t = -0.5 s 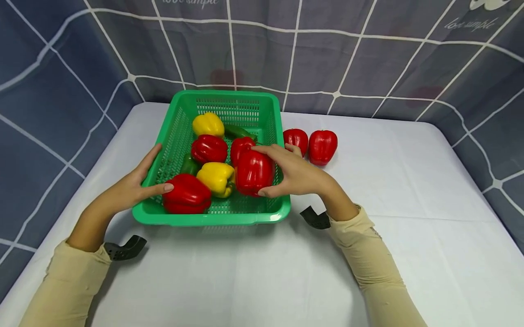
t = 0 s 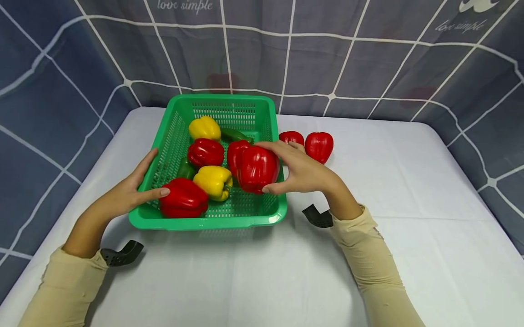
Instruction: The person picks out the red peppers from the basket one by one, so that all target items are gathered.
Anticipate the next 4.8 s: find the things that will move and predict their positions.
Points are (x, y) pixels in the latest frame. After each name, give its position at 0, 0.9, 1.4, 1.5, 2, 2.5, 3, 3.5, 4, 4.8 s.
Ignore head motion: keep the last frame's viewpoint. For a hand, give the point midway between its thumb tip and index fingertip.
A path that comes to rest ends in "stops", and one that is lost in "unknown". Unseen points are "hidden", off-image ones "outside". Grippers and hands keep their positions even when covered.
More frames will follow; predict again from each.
red bell pepper: (258, 169) (280, 156) (294, 152) (298, 150) (325, 140) (341, 139) (355, 141) (356, 145) (355, 147) (352, 150)
right hand: (258, 167) (280, 156) (296, 151) (300, 150) (328, 140) (345, 137) (359, 140) (358, 143) (357, 146) (353, 150)

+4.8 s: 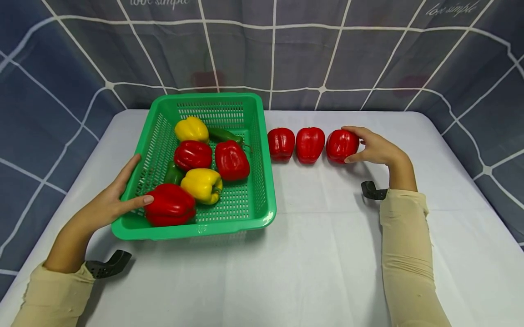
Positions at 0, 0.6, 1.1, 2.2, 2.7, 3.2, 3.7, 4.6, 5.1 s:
right hand: (345, 144) (342, 145) (341, 144) (341, 139) (334, 129) (304, 125) (274, 126) unknown

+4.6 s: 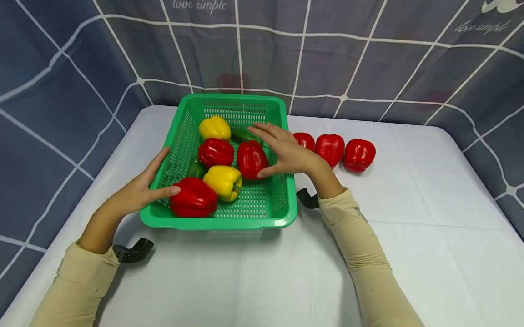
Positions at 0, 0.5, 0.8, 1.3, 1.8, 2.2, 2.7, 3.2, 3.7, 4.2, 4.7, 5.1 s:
red bell pepper: (252, 160) (253, 161) (252, 159) (249, 156) (249, 156) (248, 153) (248, 147) (257, 148) (276, 143) (298, 142) (313, 147) (315, 155)

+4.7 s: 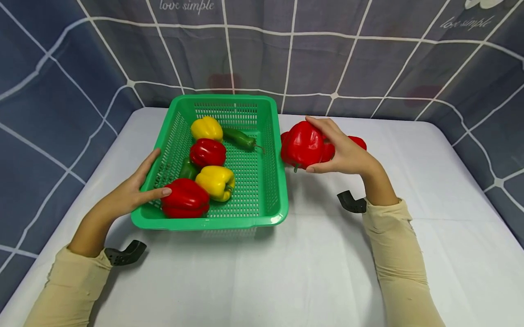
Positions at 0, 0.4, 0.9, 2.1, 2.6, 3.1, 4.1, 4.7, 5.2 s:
red bell pepper: (304, 145) (306, 153) (300, 167) (295, 175) (294, 176) stops
right hand: (305, 143) (307, 152) (298, 166) (293, 177) stops

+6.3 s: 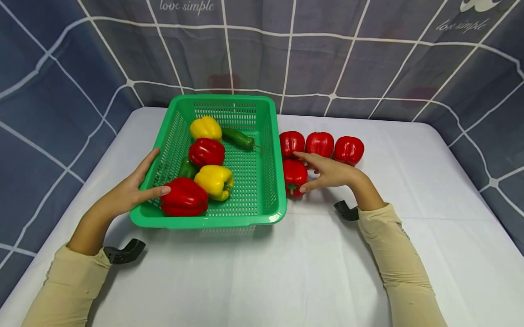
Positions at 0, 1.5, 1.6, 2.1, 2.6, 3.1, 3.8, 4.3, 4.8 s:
large red bell pepper: (184, 198) (184, 198) (184, 198) (184, 198) (184, 198) (184, 198) (196, 167) (237, 154) (283, 146)
right hand: (295, 173) (236, 143) (226, 146) (190, 171) (181, 194) (180, 198) (194, 167) (230, 153) (278, 145)

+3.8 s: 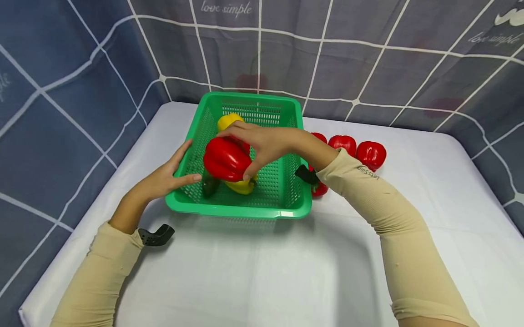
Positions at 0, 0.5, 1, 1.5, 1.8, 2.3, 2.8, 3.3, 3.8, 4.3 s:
large red bell pepper: (228, 160) (266, 150) (311, 146) (341, 153) (350, 156) (354, 164) (351, 172) (349, 175) (348, 179) (346, 182)
right hand: (227, 159) (262, 148) (308, 143) (339, 151) (349, 155) (354, 163) (350, 170) (348, 174) (347, 177) (344, 181)

